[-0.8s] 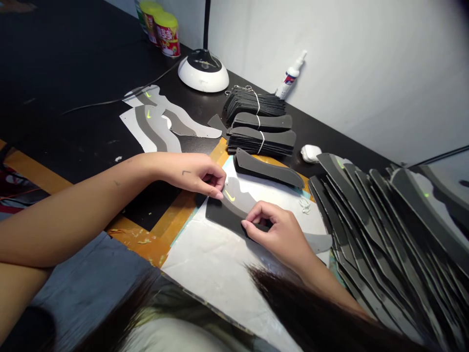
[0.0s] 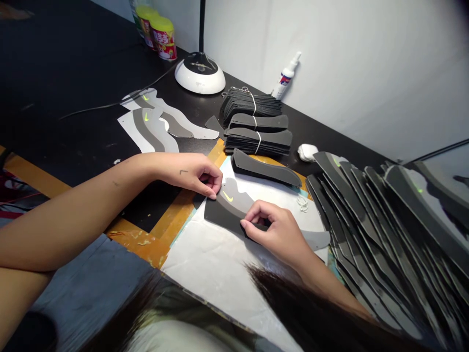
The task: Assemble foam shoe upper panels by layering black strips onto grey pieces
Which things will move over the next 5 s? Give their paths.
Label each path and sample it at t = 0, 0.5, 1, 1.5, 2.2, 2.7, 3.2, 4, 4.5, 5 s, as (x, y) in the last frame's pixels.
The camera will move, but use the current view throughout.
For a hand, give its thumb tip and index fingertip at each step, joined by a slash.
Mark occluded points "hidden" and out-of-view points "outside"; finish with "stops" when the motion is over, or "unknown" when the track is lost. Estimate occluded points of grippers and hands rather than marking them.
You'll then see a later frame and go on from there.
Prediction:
left hand: (216, 198)/(210, 197) (222, 187)/(217, 189) (218, 195)/(216, 196) (221, 197)/(216, 196) (216, 219)/(211, 217) (212, 221)/(211, 216) (222, 219)/(226, 210) (222, 224)/(229, 223) (222, 222)/(230, 223) (228, 225)/(236, 219)

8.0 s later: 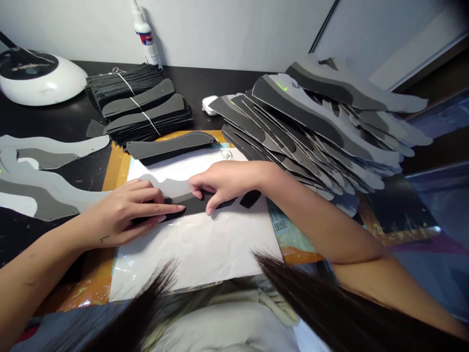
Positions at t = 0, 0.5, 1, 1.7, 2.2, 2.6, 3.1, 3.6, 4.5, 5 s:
grey foam shoe panel with green logo: (183, 190) (184, 189) (185, 188) (170, 162) (159, 166) (152, 161) (107, 114) (134, 125) (140, 138) hidden
black curved foam strip: (192, 205) (192, 203) (191, 205) hidden hidden hidden (134, 148) (149, 158) (152, 167) outside
left hand: (158, 212)/(186, 208) (162, 215)/(191, 210) (168, 220)/(187, 200) (104, 159)/(65, 128) (98, 156)/(88, 140) (82, 158)/(75, 165) (73, 152)/(50, 121) (80, 143)/(103, 150) (74, 141)/(104, 153) (68, 139)/(80, 135)
right hand: (208, 211)/(204, 200) (210, 214)/(203, 202) (209, 215)/(202, 198) (201, 157)/(188, 146) (202, 156)/(207, 168) (197, 167)/(193, 160) (204, 163)/(173, 132) (218, 157)/(180, 127) (181, 160)/(182, 140) (348, 28)/(332, 10)

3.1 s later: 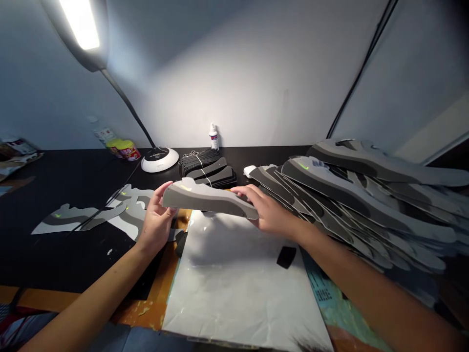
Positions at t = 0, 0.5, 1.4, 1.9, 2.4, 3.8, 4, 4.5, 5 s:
grey foam shoe panel with green logo: (213, 194) (218, 195) (217, 200) (328, 129) (329, 173) (321, 182) stops
black curved foam strip: (209, 204) (213, 210) (212, 216) (313, 146) (314, 178) (305, 189) stops
grey foam shoe panel with green logo: (75, 217) (75, 217) (75, 217) (75, 217) (75, 217) (90, 232) (135, 227) (230, 241) (232, 241)
left hand: (179, 204)/(171, 187) (180, 198)/(184, 201) (177, 196)/(183, 202) (177, 196)/(177, 192) (182, 201)/(181, 196) (122, 216)/(110, 196) (155, 216)/(154, 196) (283, 258)/(283, 227) (213, 204)/(216, 204)
right hand: (247, 216)/(229, 194) (257, 211)/(232, 189) (230, 212)/(231, 197) (335, 157)/(328, 141) (296, 179)/(298, 158) (283, 191)/(293, 164) (283, 191)/(293, 164) (281, 197)/(293, 163) (283, 198)/(293, 164)

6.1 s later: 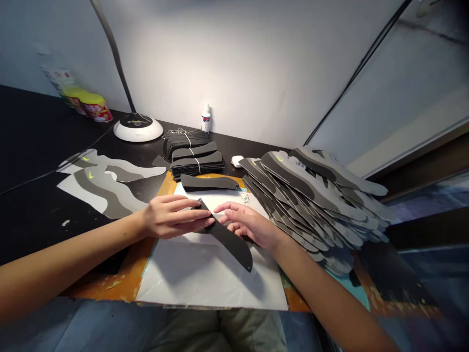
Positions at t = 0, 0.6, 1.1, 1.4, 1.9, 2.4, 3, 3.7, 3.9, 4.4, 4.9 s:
black curved foam strip: (224, 235) (214, 231) (207, 236) (213, 238) (210, 235) stops
left hand: (202, 221)/(206, 223) (194, 220)/(199, 221) (184, 225)/(187, 227) (189, 231)/(190, 234) (186, 228)/(189, 227) (185, 228)/(189, 229) (184, 230)/(189, 228) (184, 228)/(190, 228) (185, 229)/(190, 228) (185, 226)/(189, 225) (182, 224)/(188, 222)
right hand: (223, 208)/(216, 212) (213, 224)/(213, 216) (211, 234)/(210, 232) (219, 231)/(218, 230) (216, 226)/(215, 228) (214, 228)/(213, 230) stops

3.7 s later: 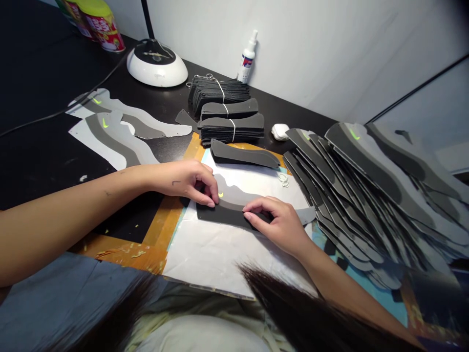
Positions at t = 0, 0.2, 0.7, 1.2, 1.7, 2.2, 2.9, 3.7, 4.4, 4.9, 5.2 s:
left hand: (212, 205)/(218, 206) (212, 206)/(217, 206) (213, 204)/(217, 202) (209, 200)/(215, 199) (210, 202)/(214, 202) (210, 201)/(212, 204) (212, 184)/(209, 182) (210, 196)/(206, 196) (216, 217)/(219, 212) (205, 218)/(217, 207) (207, 219)/(218, 207)

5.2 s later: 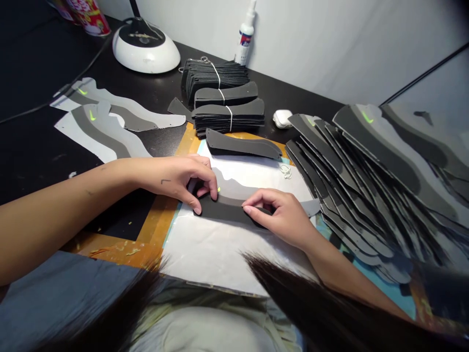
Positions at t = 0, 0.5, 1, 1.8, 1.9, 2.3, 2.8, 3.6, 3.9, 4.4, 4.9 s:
left hand: (203, 214)/(214, 202) (205, 212)/(219, 202) (215, 218)/(229, 209) (216, 217)/(240, 207) (215, 218)/(244, 206) (216, 214)/(241, 207) (217, 212)/(242, 205) (220, 211)/(247, 206) stops
right hand: (246, 207)/(244, 210) (246, 207)/(243, 209) (245, 208)/(244, 210) (244, 207)/(245, 210) (244, 207)/(246, 210) (244, 206)/(245, 211) (253, 207)/(243, 204) (256, 205)/(234, 201) (256, 204)/(231, 203) (259, 219)/(245, 187) (255, 226)/(243, 191)

